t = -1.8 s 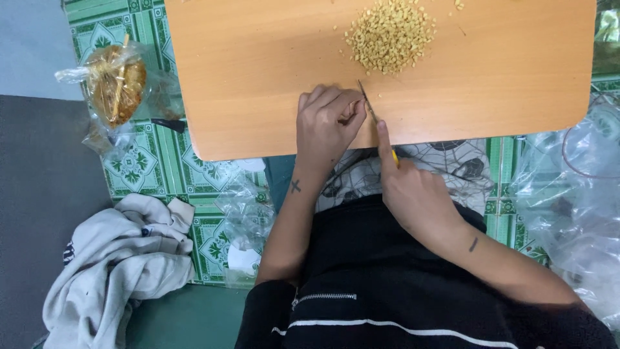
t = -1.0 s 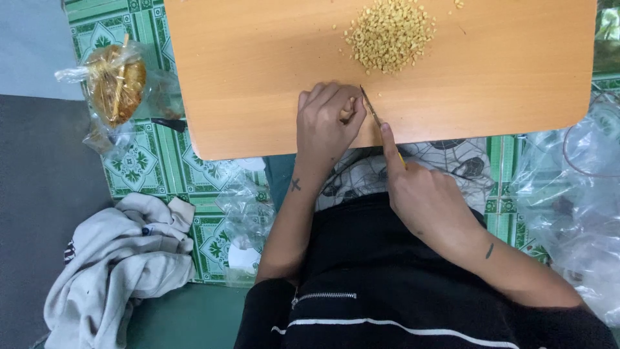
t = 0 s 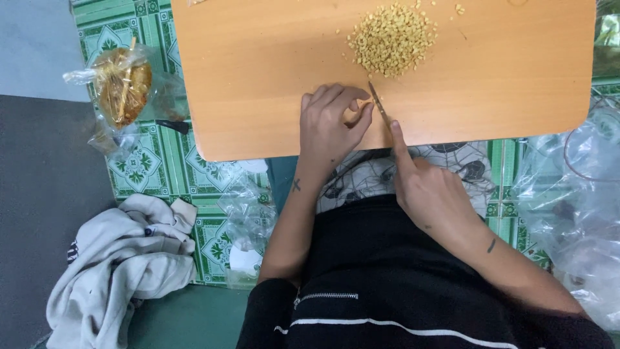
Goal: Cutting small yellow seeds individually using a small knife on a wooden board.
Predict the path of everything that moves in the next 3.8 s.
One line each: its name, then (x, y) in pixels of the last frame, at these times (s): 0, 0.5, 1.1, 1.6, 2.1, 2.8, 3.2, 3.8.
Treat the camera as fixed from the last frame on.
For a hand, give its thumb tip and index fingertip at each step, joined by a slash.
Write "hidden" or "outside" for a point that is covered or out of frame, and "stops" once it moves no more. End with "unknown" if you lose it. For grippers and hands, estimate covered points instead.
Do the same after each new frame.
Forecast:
small knife with yellow handle: (392, 127) (388, 126) (403, 129) (401, 118) (399, 133) (413, 120) (394, 118) (398, 124)
left hand: (369, 105)/(366, 100) (365, 101)/(368, 104) (362, 96)/(363, 97) (349, 92)/(359, 84) (369, 103)/(393, 95) (329, 103)/(337, 87) (327, 103)/(330, 87) (352, 79)/(350, 74)
right hand: (405, 173)/(397, 121) (404, 170)/(392, 121) (415, 175)/(409, 125) (414, 161)/(405, 115) (422, 156)/(395, 133) (425, 155)/(416, 114) (408, 158)/(400, 116) (413, 160)/(410, 110)

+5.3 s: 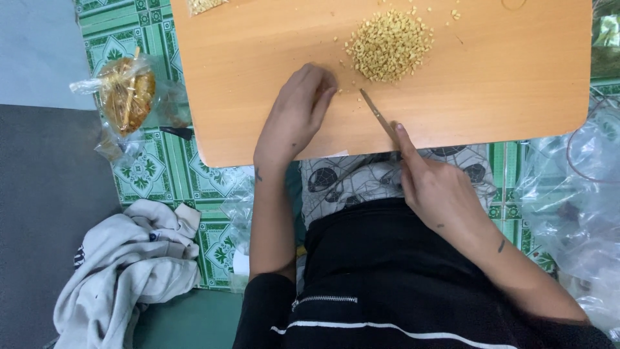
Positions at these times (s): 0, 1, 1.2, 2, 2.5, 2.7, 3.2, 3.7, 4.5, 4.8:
small knife with yellow handle: (392, 134) (386, 136) (377, 135) (386, 128) (393, 140) (392, 139) (384, 143) (380, 144) (378, 146) (372, 142)
left hand: (332, 90)/(331, 88) (327, 88)/(327, 92) (304, 102)/(306, 104) (316, 117)/(317, 116) (359, 121)/(357, 113) (355, 123)/(355, 111) (356, 119)/(357, 116) (354, 121)/(356, 119) stops
right hand: (409, 169)/(404, 118) (398, 169)/(392, 126) (389, 170)/(386, 123) (406, 159)/(388, 111) (413, 184)/(396, 133) (409, 185)/(394, 133) (397, 186)/(388, 140) (395, 185)/(385, 140) (393, 190)/(381, 141) (390, 186)/(377, 135)

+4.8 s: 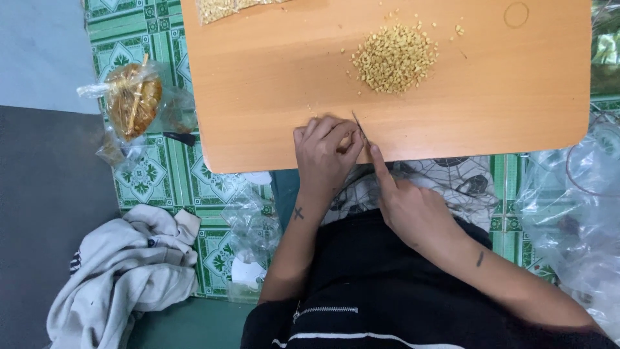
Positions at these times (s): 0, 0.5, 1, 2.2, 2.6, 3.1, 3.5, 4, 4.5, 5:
small knife with yellow handle: (372, 153) (375, 158) (395, 160) (444, 152) (512, 101) (507, 91) (507, 91) (507, 91) (516, 86) (513, 86)
left hand: (354, 130)/(356, 133) (351, 131)/(354, 132) (351, 130)/(358, 112) (357, 124)/(350, 125) (365, 124)/(360, 118) (344, 123)/(363, 101) (377, 128)/(383, 122) (363, 135)/(361, 114) (329, 129)/(326, 125) (311, 112)/(308, 110)
right hand: (388, 197)/(376, 147) (390, 200)/(380, 151) (408, 188)/(388, 152) (458, 176)/(441, 135) (516, 145)/(515, 103) (421, 271)/(387, 227) (347, 303)/(314, 268) (528, 135)/(492, 117) (484, 125)/(498, 90) (501, 111)/(535, 63)

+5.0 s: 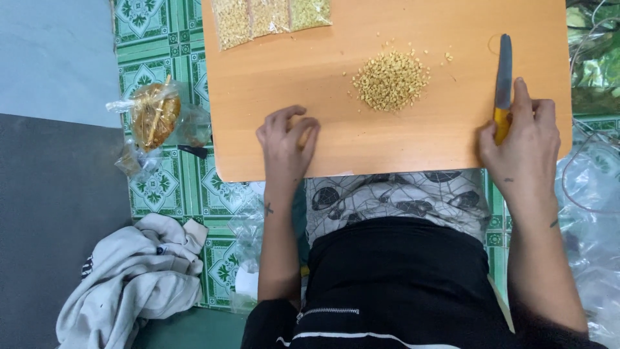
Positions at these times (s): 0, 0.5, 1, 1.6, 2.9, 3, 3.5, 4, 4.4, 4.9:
small knife with yellow handle: (503, 103) (531, 94) (525, 93) (404, 163) (388, 161) (387, 161) (386, 161) (386, 161) (386, 161) (382, 153)
left hand: (318, 125)/(315, 123) (322, 98)/(325, 79) (341, 63)/(339, 66) (366, 140)/(364, 135) (366, 137)/(366, 135) stops
right hand: (494, 126)/(523, 82) (522, 109)/(551, 68) (517, 108)/(542, 71) (412, 192)/(401, 153) (401, 197)/(392, 156) (401, 198)/(393, 155) (401, 199)/(393, 156) (401, 199)/(392, 152) (399, 199)/(391, 152) (395, 188)/(386, 143)

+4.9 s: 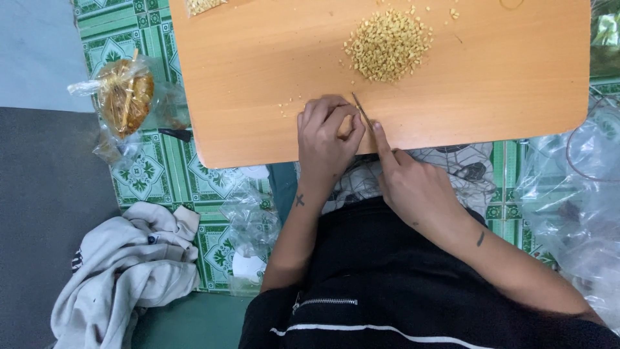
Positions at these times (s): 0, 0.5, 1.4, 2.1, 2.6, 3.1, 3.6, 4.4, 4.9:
small knife with yellow handle: (375, 135) (376, 138) (377, 137) (376, 139) (372, 131) (383, 138) (379, 142) (384, 129) (397, 124)
left hand: (356, 115)/(356, 114) (355, 111)/(355, 111) (356, 111)/(357, 110) (357, 115)/(357, 112) (357, 118)/(357, 114) (351, 114)/(352, 112) (349, 132)/(362, 111) (304, 115)/(305, 113) (346, 94)/(343, 85)
right hand: (391, 172)/(380, 123) (393, 174)/(381, 126) (392, 176)/(382, 126) (392, 178)/(382, 128) (386, 172)/(377, 121) (401, 175)/(387, 128) (393, 165)/(372, 141) (399, 158)/(386, 128) (410, 160)/(402, 126)

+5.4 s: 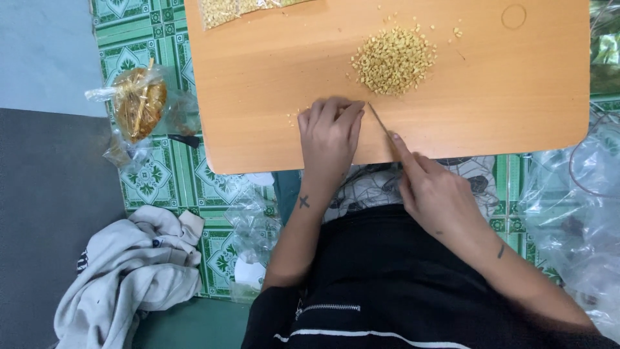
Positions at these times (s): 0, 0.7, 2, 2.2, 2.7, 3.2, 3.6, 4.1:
small knife with yellow handle: (393, 142) (394, 138) (392, 140) (391, 142) (385, 147) (380, 150) stops
left hand: (360, 111)/(361, 106) (367, 112)/(360, 111) (356, 131)/(357, 123) (357, 131)/(359, 124) (361, 129)/(359, 121) (361, 128)/(361, 125) (359, 128)/(359, 128) (358, 131)/(357, 129)
right hand: (408, 175)/(396, 139) (407, 174)/(397, 134) (409, 175)/(396, 134) (407, 175)/(395, 136) (401, 184)/(387, 141) (397, 186)/(383, 144) (396, 188)/(382, 146) (395, 191)/(383, 146)

